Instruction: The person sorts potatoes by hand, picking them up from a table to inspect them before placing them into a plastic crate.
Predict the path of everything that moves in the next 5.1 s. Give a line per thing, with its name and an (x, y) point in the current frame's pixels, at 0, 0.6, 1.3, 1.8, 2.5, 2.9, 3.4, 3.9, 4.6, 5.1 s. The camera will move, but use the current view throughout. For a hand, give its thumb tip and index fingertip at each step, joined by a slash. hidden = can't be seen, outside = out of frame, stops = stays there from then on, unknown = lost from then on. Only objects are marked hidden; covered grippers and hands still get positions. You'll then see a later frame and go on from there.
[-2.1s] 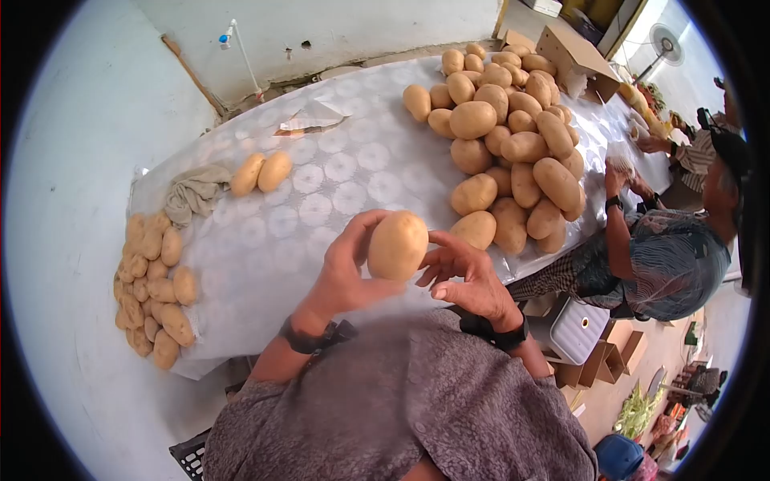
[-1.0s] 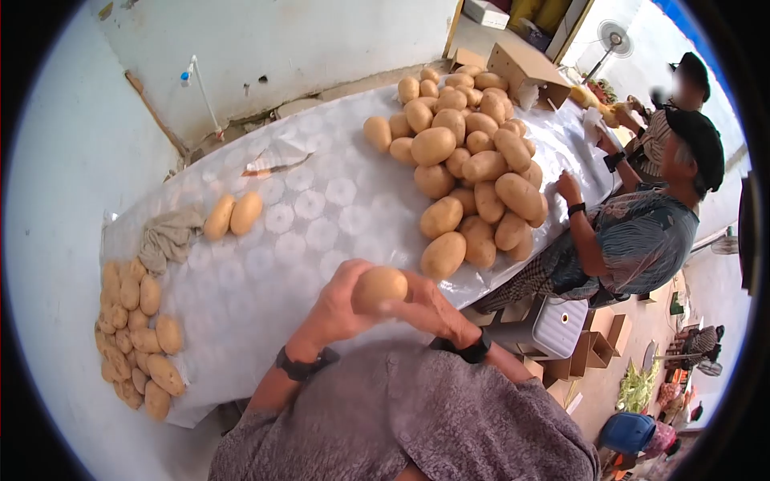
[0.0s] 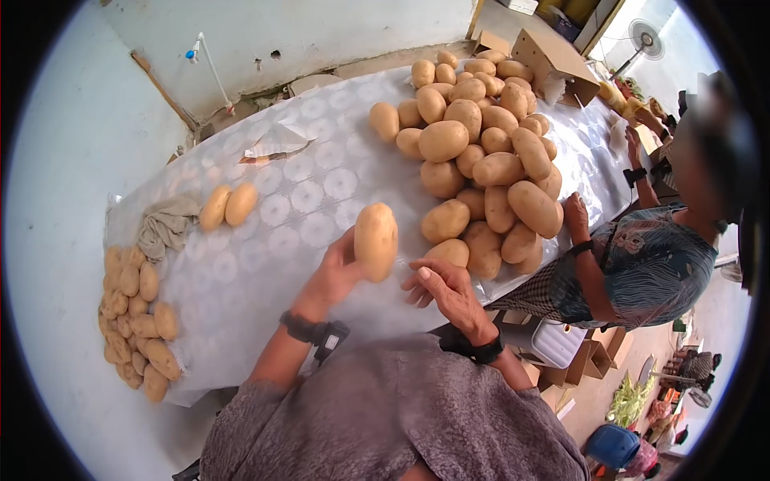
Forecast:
oval potato with dark specks: (375, 242) (402, 220) (426, 215) (421, 197) (410, 199) stops
long smooth potato: (214, 207) (214, 207) (214, 207) (214, 207) (214, 207) (214, 207) (219, 203) (217, 223) (304, 283) (362, 302)
left hand: (371, 266)/(378, 225) (394, 242)/(408, 202) (418, 237)/(424, 187) (419, 218)/(412, 178) (366, 216)/(352, 183) (235, 208)/(221, 190) (218, 223)/(209, 197) (221, 239)/(200, 223) (292, 311)/(291, 267) (350, 334)/(346, 284)
right hand: (422, 271)/(411, 265) (440, 244)/(436, 219) (434, 216)/(433, 204) (459, 211)/(454, 210) (444, 225)/(436, 224) (393, 250)/(391, 247) (376, 276)/(378, 269) (376, 298)/(379, 290) (371, 314)/(375, 280) (381, 342)/(380, 275)

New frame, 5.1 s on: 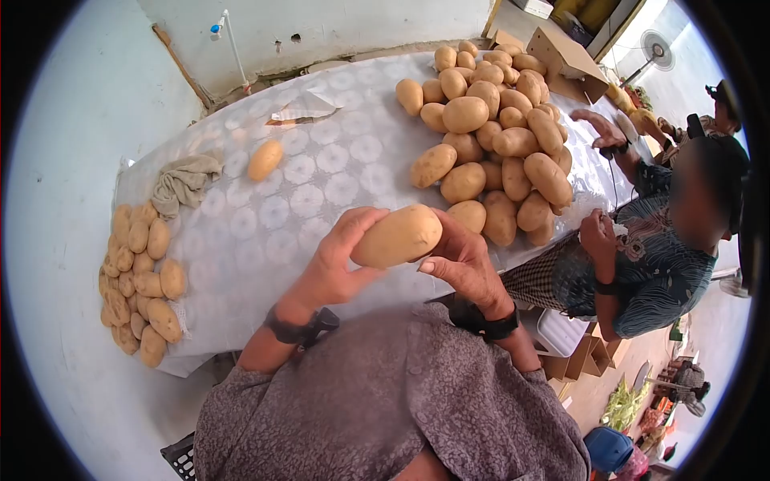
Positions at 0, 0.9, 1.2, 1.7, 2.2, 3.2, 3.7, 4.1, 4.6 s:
long smooth potato: (397, 237) (404, 265) (400, 267) (404, 254) (403, 257) (443, 239) (445, 241) (433, 248) (428, 245)
left hand: (382, 270)/(386, 212) (383, 283)/(386, 252) (381, 298)/(379, 241) (367, 258)/(394, 234) (383, 278)/(390, 237) (409, 264)/(425, 215) (408, 258)/(427, 220) (411, 266)/(413, 231) (402, 263)/(407, 225)
right hand: (421, 267)/(418, 207) (433, 309)/(431, 236) (429, 304)/(423, 248) (429, 288)/(424, 234) (419, 277)/(425, 236) (465, 272)/(467, 205) (464, 269)/(463, 215) (454, 265)/(449, 238) (449, 267)/(446, 227)

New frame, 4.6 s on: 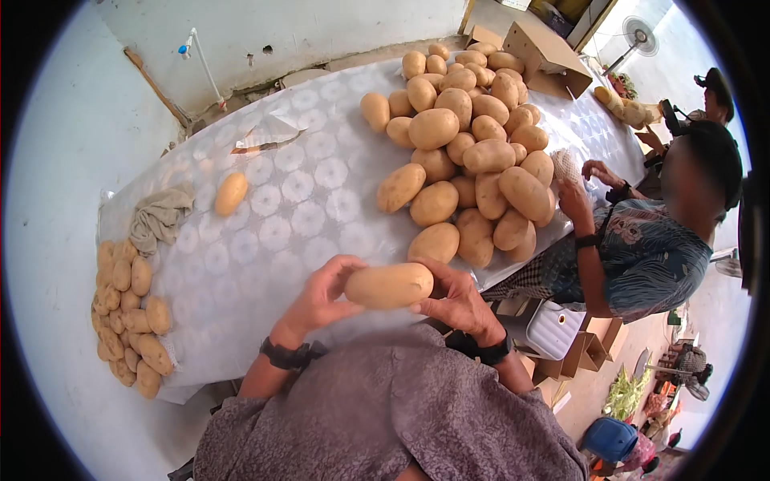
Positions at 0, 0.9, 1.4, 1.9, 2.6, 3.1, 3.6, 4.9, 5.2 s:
long smooth potato: (389, 286) (398, 275) (403, 269) (410, 237) (407, 223) (402, 224) stops
smooth oval potato: (231, 194) (231, 194) (231, 194) (231, 194) (231, 194) (231, 194) (227, 194) (347, 250) (362, 287)
left hand: (363, 307)/(367, 266) (363, 297)/(373, 264) (375, 290)/(380, 250) (388, 244)/(395, 225) (387, 227)/(395, 212) (380, 236)/(380, 218) (254, 196)/(240, 171) (342, 274)/(347, 217) (359, 315)/(365, 253)
right hand: (412, 307)/(410, 264) (416, 299)/(417, 246) (422, 287)/(425, 247) (427, 240)/(432, 221) (426, 224)/(430, 209) (417, 231)/(424, 215) (430, 234)/(436, 220) (402, 272)/(409, 237) (385, 301)/(387, 248)

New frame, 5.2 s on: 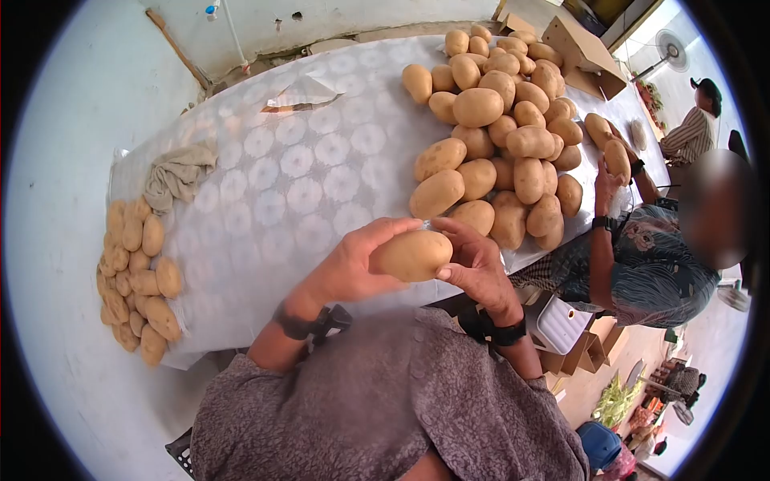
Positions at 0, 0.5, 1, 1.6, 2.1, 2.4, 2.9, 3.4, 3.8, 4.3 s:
smooth oval potato: (411, 256) (357, 279) (366, 287) (433, 251) (447, 266) (462, 265) (481, 253) (505, 203) (506, 206) (495, 211)
left hand: (405, 286)/(417, 220) (357, 303)/(361, 234) (380, 317)/(354, 233) (440, 277)/(415, 206) (439, 283)/(438, 219) (453, 284)/(458, 222) (471, 270)/(483, 214) (498, 229)/(501, 199) (487, 240)/(489, 213) (401, 255)/(403, 236)
right hand: (437, 272)/(436, 218) (388, 309)/(387, 250) (393, 324)/(379, 249) (432, 296)/(436, 224) (432, 297)/(447, 233) (439, 295)/(455, 237) (457, 270)/(478, 227) (491, 217)/(511, 212) (501, 222)/(524, 214) (454, 239)/(455, 223)

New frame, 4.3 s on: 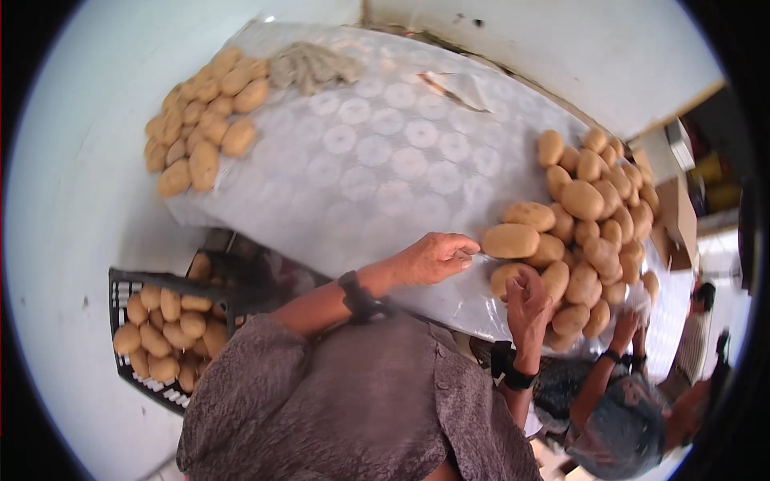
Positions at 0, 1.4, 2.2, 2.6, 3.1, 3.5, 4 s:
blemished oblong potato: hidden (134, 373) (157, 373) (154, 368) (150, 359) (156, 292) (282, 176)
left hand: (467, 263)/(476, 251) (163, 366)/(160, 354) (152, 365)/(147, 366) (173, 364)/(162, 362) (147, 352)/(153, 349) (143, 297)/(160, 284) (262, 187)/(276, 179)
right hand: (511, 281)/(518, 271) (187, 322)/(174, 304) (154, 349)/(144, 336) (176, 345)/(170, 331) (173, 345)/(159, 323) (163, 313)/(145, 264) (267, 189)/(286, 149)

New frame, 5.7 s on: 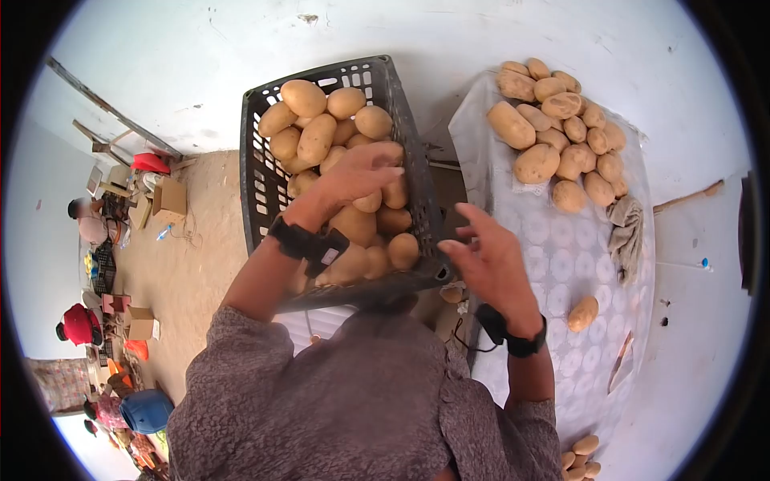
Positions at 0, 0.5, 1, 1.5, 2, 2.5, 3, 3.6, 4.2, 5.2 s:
small oval potato: (367, 200) (370, 192) (374, 181) (525, 265) (570, 295) (576, 295) (574, 301) (576, 300) hidden (567, 292)
left hand: (402, 177)/(402, 162) (383, 205)/(369, 178) (365, 165)/(377, 159) (530, 252)/(530, 246) (574, 296)/(572, 285) (565, 296)/(577, 279) (563, 307)/(569, 284) (566, 311)/(567, 282) (491, 235)/(489, 218) (365, 266)/(361, 242)
right hand: (451, 242)/(466, 208) (391, 236)/(405, 219) (413, 231)/(433, 188) (510, 294)/(538, 246) (562, 301)/(573, 299) (565, 305)/(585, 302) (560, 313)/(585, 309) (561, 318)/(587, 313) (535, 266)/(561, 235) (400, 268)/(408, 244)

